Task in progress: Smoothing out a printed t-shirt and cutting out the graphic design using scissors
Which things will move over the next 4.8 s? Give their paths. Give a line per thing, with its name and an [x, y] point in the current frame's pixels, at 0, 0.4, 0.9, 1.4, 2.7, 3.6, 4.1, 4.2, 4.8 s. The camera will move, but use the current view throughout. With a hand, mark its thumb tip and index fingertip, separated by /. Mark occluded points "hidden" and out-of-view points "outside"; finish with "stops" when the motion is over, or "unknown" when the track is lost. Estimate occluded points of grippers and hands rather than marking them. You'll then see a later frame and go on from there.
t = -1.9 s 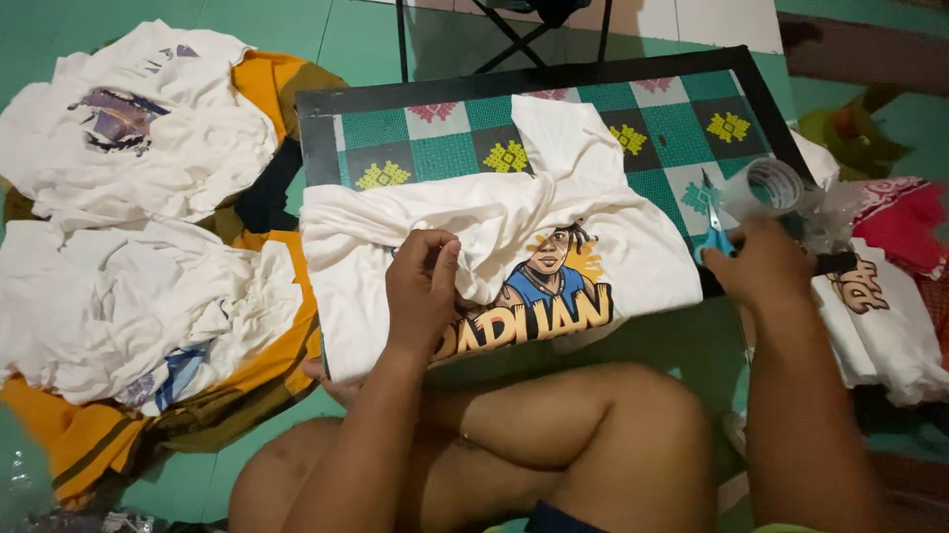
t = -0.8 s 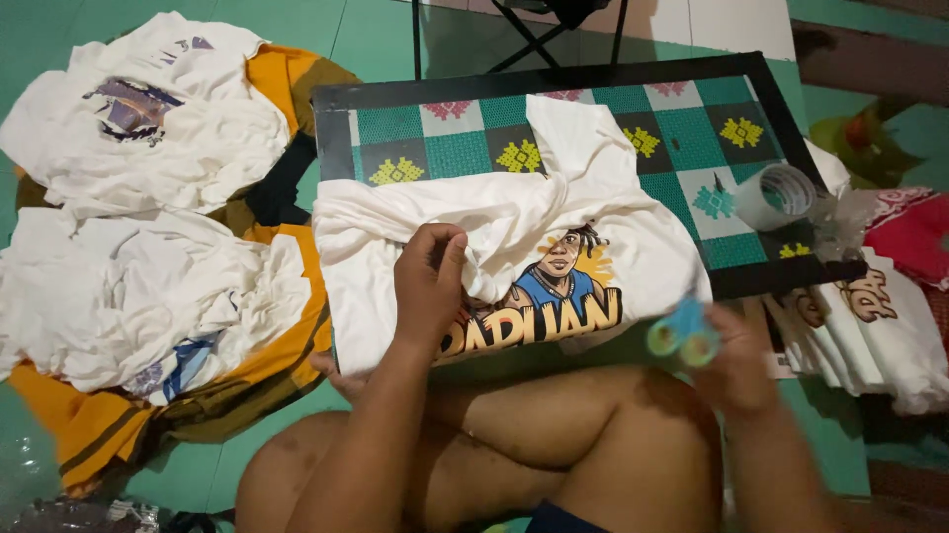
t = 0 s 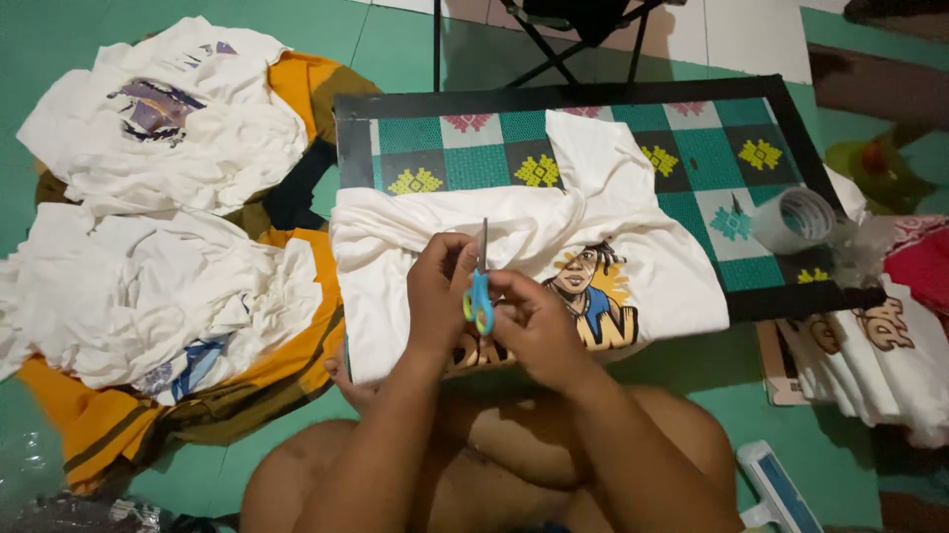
white t-shirt with colorful cartoon faces print: [534, 255] [538, 256] [544, 255] [543, 254] [538, 252] [529, 258] [537, 284] [537, 284] [525, 319]
blue and green handled scissors: [480, 287] [446, 317] [475, 303] [487, 298] [499, 281] [553, 293] [727, 237] [722, 231] [728, 246]
left hand: [472, 243]/[473, 246] [483, 248]/[480, 253] [479, 251]/[480, 253] [475, 249]/[478, 254] [474, 251]/[477, 261] [415, 242]/[430, 257] [337, 259]/[329, 241] [405, 281]/[395, 244] [439, 334]/[427, 296]
right hand: [483, 318]/[476, 281] [459, 335]/[454, 310] [482, 319]/[479, 289] [491, 322]/[489, 283] [509, 290]/[489, 289] [544, 336]/[537, 306] [728, 258]/[741, 254] [714, 249]/[731, 243] [550, 274]/[553, 270]

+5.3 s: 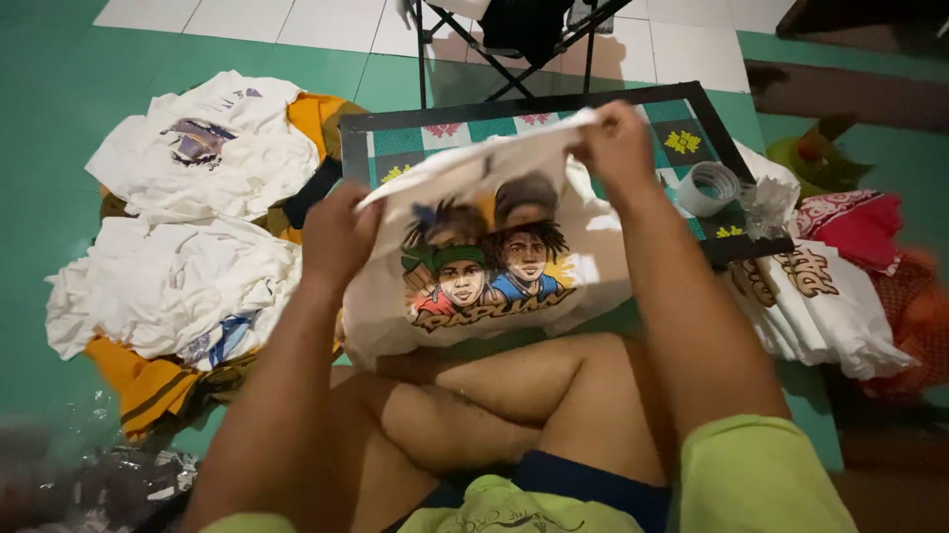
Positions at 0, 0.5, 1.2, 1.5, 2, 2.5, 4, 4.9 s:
white t-shirt with colorful cartoon faces print: [486, 244] [501, 251] [528, 222] [532, 211] [520, 205] [514, 204] [509, 204] [505, 198]
left hand: [384, 201]/[376, 204] [399, 112]/[398, 117] [425, 234]/[425, 230] [421, 215]/[418, 222] [429, 228]/[433, 221] [413, 220]/[428, 220] [478, 236]/[472, 232] [466, 236]/[468, 235]
right hand: [576, 129]/[579, 129] [469, 198]/[471, 181] [444, 263]/[446, 245] [470, 227]/[469, 224] [494, 217]/[493, 223] [512, 202]/[507, 194] [520, 207]/[516, 178] [503, 209]/[507, 197]

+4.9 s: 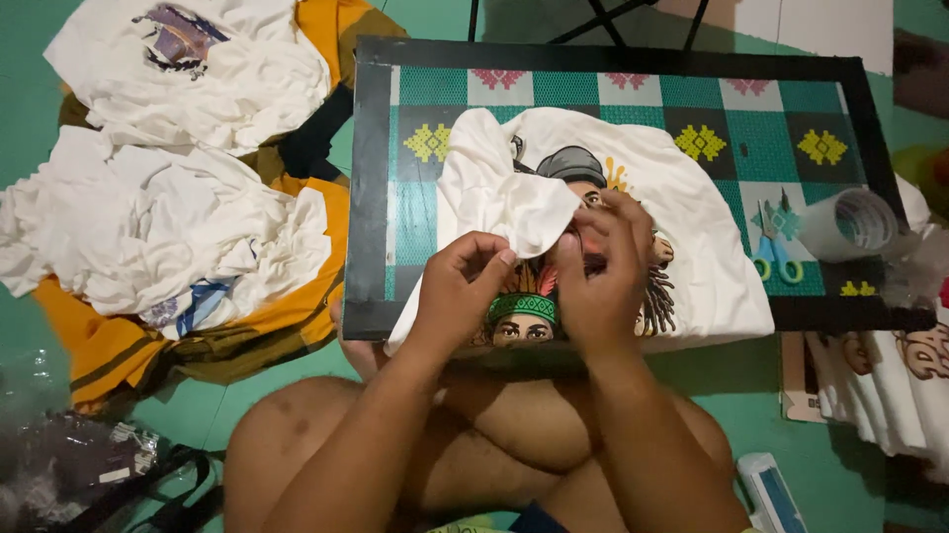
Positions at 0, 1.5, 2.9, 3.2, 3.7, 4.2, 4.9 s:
white t-shirt with colorful cartoon faces print: [578, 225] [567, 245] [514, 235] [509, 234] [507, 235] [507, 230] [505, 228]
left hand: [507, 254]/[509, 251] [322, 191]/[320, 184] [498, 246]/[502, 244] [475, 238]/[483, 244] [514, 278]/[501, 272] [522, 269]/[508, 276] [521, 278]/[517, 265]
right hand: [569, 235]/[578, 216] [691, 220]/[729, 194] [555, 258]/[554, 232] [525, 257]/[524, 254] [560, 244]/[559, 237] [521, 265]/[523, 261] [525, 257]/[533, 277]

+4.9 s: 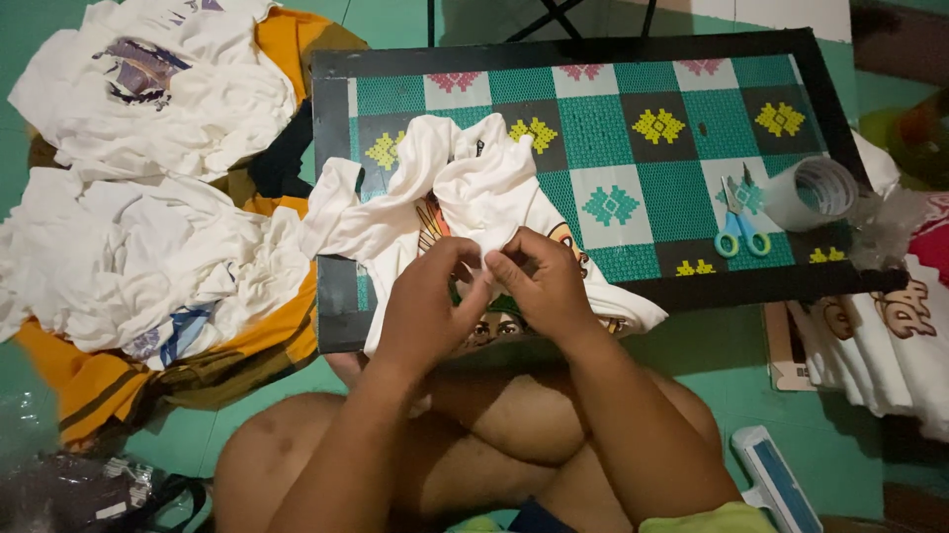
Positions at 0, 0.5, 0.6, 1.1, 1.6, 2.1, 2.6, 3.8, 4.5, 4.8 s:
white t-shirt with colorful cartoon faces print: [467, 225] [470, 228] [470, 228] [468, 230] [468, 229] [466, 229] [471, 231] [454, 269] [471, 258] [469, 239]
left hand: [487, 273]/[482, 260] [444, 243]/[448, 252] [421, 234]/[435, 240] [409, 235]/[417, 223] [406, 236]/[397, 210] [396, 238]/[393, 214] [449, 250]/[432, 211] [534, 420]/[494, 334] [466, 247]/[475, 259] [490, 279]/[480, 246]
right hand: [490, 252]/[501, 271] [515, 241]/[523, 261] [528, 230]/[531, 248] [581, 198]/[559, 167] [598, 198]/[560, 163] [619, 199]/[558, 161] [524, 206]/[534, 150] [583, 266]/[556, 244] [506, 273]/[500, 230] [499, 255]/[486, 245]

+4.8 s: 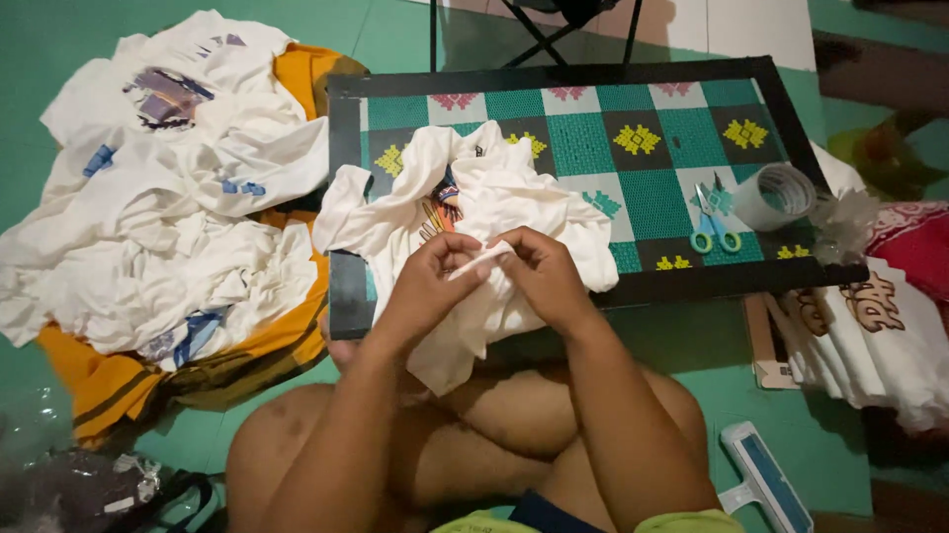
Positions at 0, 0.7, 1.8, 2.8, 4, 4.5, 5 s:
white t-shirt with colorful cartoon faces print: [472, 237] [473, 250] [484, 252] [464, 239] [469, 233] [465, 227] [464, 227]
left hand: [490, 270]/[481, 243] [418, 241]/[419, 254] [391, 265]/[391, 264] [295, 128]/[293, 123] [518, 244]/[516, 242] [498, 240]/[498, 244] [477, 230]/[483, 228]
right hand: [498, 252]/[486, 244] [580, 232]/[574, 211] [662, 199]/[654, 152] [615, 232]/[611, 243] [529, 237]/[533, 241] [500, 259]/[502, 247] [514, 246]/[507, 240]

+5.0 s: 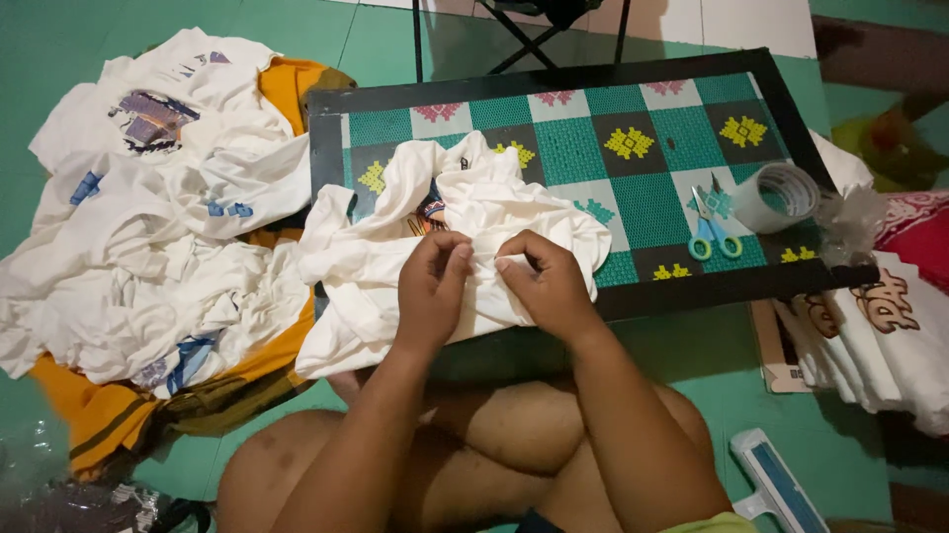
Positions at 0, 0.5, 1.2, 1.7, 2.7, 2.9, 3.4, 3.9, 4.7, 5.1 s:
blue and green handled scissors: [710, 230] [710, 230] [710, 230] [709, 228] [694, 266] [699, 270] [647, 255] [530, 248] [492, 307] [488, 298]
left hand: [462, 246]/[468, 244] [513, 261]/[508, 241] [486, 256]/[485, 262] [490, 258]/[486, 261] [490, 259]/[485, 264] [489, 257]/[487, 262] [488, 258]/[485, 262] [487, 257]/[485, 260] [458, 254]/[459, 253] [458, 255]/[459, 256]
right hand: [501, 261]/[494, 255] [513, 250]/[510, 243] [505, 271]/[499, 249] [690, 248]/[724, 227] [684, 268]/[699, 264] [680, 272]/[698, 258] [642, 239]/[653, 234] [540, 259]/[519, 226] [496, 325]/[481, 322] [495, 312]/[481, 317]

